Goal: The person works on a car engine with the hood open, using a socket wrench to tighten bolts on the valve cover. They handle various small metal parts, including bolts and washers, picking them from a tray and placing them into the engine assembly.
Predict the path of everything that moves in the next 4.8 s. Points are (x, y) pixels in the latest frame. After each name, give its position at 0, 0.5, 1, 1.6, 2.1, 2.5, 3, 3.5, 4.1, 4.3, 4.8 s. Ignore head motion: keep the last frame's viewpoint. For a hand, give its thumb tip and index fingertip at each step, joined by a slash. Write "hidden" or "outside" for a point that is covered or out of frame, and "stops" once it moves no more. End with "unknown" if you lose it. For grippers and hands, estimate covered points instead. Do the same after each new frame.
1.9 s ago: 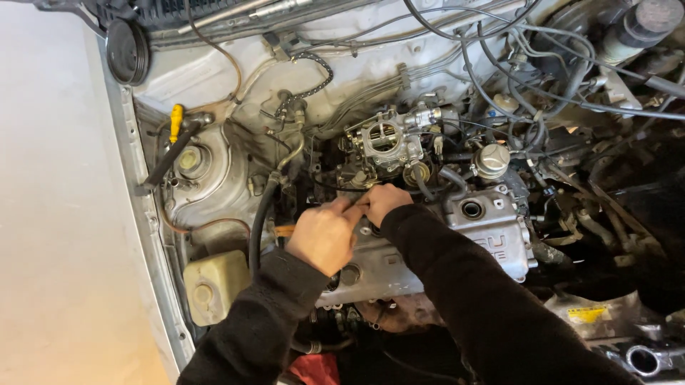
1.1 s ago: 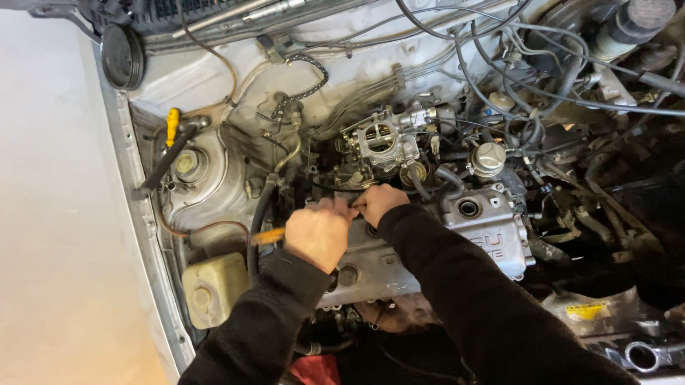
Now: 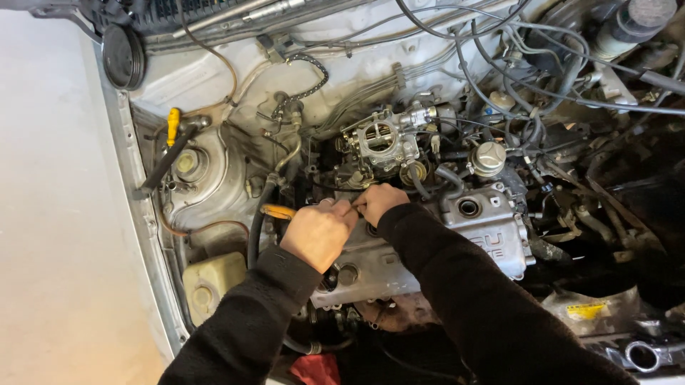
ratchet socket wrench with orange handle: (304, 213) (302, 209) (304, 223) (301, 223) (302, 218) (293, 226) (311, 233) (331, 241) (337, 231) (355, 235) (346, 239)
left hand: (345, 228)/(345, 221) (344, 231)/(345, 223) (348, 225)/(343, 222) (343, 222)/(339, 218) (344, 230)/(344, 225) (339, 228)/(347, 215) (334, 313)/(333, 305) (326, 247)/(331, 225) (337, 218)/(340, 205) (338, 213)/(337, 207) (339, 227)/(342, 204)
right hand: (360, 207)/(355, 203) (361, 207)/(355, 204) (359, 208)/(356, 205) (361, 207)/(357, 204) (361, 209)/(357, 203) (356, 221)/(347, 203) (345, 221)/(352, 211) (344, 220)/(352, 213) (346, 220)/(350, 215) (358, 227)/(358, 217) (348, 217)/(351, 212)

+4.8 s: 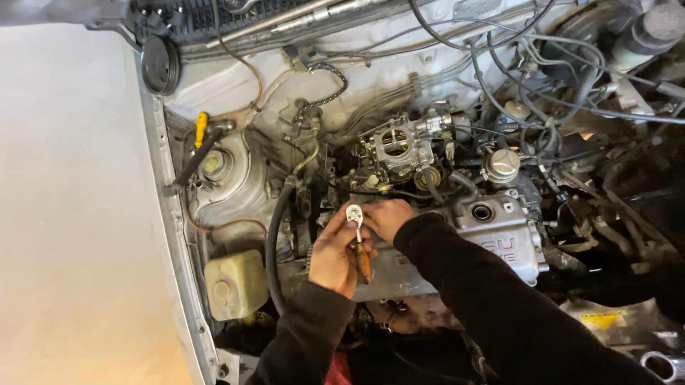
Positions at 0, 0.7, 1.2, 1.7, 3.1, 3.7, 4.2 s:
ratchet socket wrench with orange handle: (360, 237) (354, 227) (354, 223) (361, 218) (330, 191) (356, 219) (353, 216)
left hand: (353, 226)/(357, 204) (347, 206)/(356, 206) (377, 216)/(362, 212) (367, 216)/(353, 207) (363, 221)/(353, 213) (368, 210)/(358, 208) (361, 206)/(343, 206)
right hand: (362, 218)/(365, 214) (363, 220)/(365, 213) (363, 221)/(365, 215) (370, 223)/(377, 218) (377, 234)/(387, 225) (374, 221)/(382, 218) (375, 220)/(381, 215)

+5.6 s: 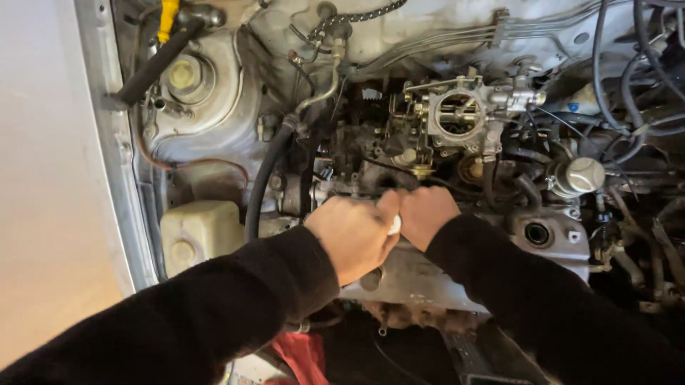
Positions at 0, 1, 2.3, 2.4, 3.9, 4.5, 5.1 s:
ratchet socket wrench with orange handle: (392, 225) (398, 219) (399, 226) (401, 225) (331, 214) (293, 212) (301, 209)
left hand: (396, 229)/(382, 211) (418, 213)/(390, 196) (381, 239)/(395, 198) (376, 243)/(394, 204) (350, 222)/(334, 204) (318, 208)/(303, 205) (313, 197)/(293, 189)
right hand: (401, 214)/(408, 210) (395, 219)/(406, 214) (400, 220)/(412, 221) (402, 219)/(408, 216) (369, 214)/(408, 208) (375, 198)/(413, 209) (388, 190)/(407, 205)

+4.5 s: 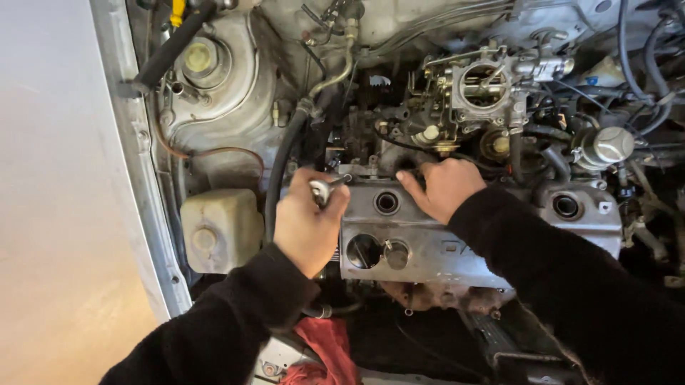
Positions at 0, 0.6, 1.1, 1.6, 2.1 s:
left hand: (345, 188)/(330, 186) (340, 177)/(319, 169) (349, 186)/(331, 179) (342, 181)/(321, 181) (336, 201)/(325, 182)
right hand: (398, 179)/(436, 189) (410, 170)/(430, 185) (411, 174)/(432, 188) stops

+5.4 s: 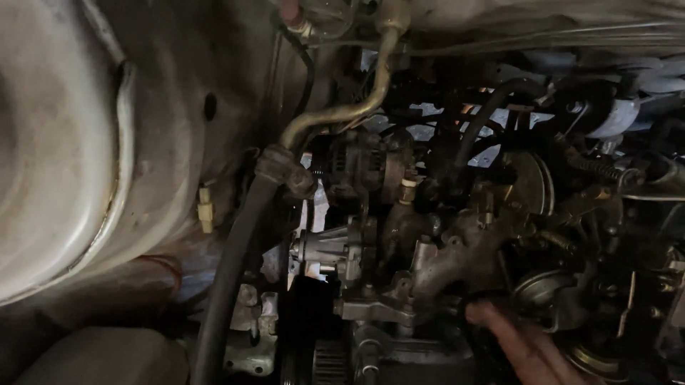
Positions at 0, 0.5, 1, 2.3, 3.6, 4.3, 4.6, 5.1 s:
right hand: (507, 349)/(498, 337) (516, 341)/(516, 327) (491, 354)/(489, 314) (503, 368)/(510, 350) (506, 365)/(510, 344) outside outside outside

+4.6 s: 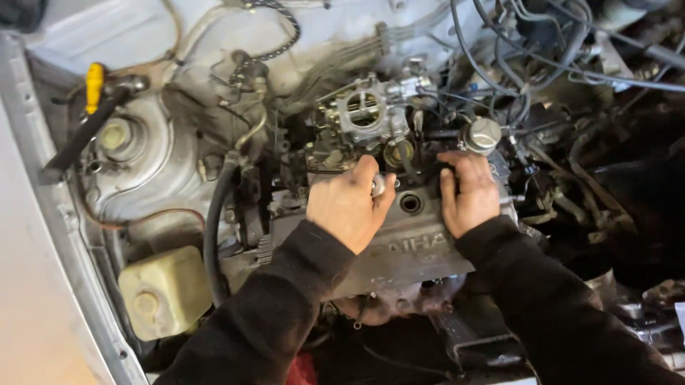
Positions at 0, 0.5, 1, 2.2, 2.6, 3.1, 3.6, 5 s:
ratchet socket wrench with orange handle: (377, 186) (405, 175) (424, 178) (524, 162) (533, 138) (530, 141) (526, 150) (574, 287)
left hand: (392, 178)/(369, 179) (426, 173)/(399, 169) (436, 171)/(416, 168) (546, 152)/(521, 148) (550, 139)/(525, 133) (554, 148)/(515, 136) (538, 155)/(518, 136) (595, 285)/(564, 271)
right hand: (445, 172)/(443, 159) (425, 188)/(427, 168) (424, 188)/(422, 174) (490, 181)/(505, 146) (504, 164)/(502, 156) (500, 172)/(498, 166) (514, 162)/(512, 162) (534, 283)/(534, 275)

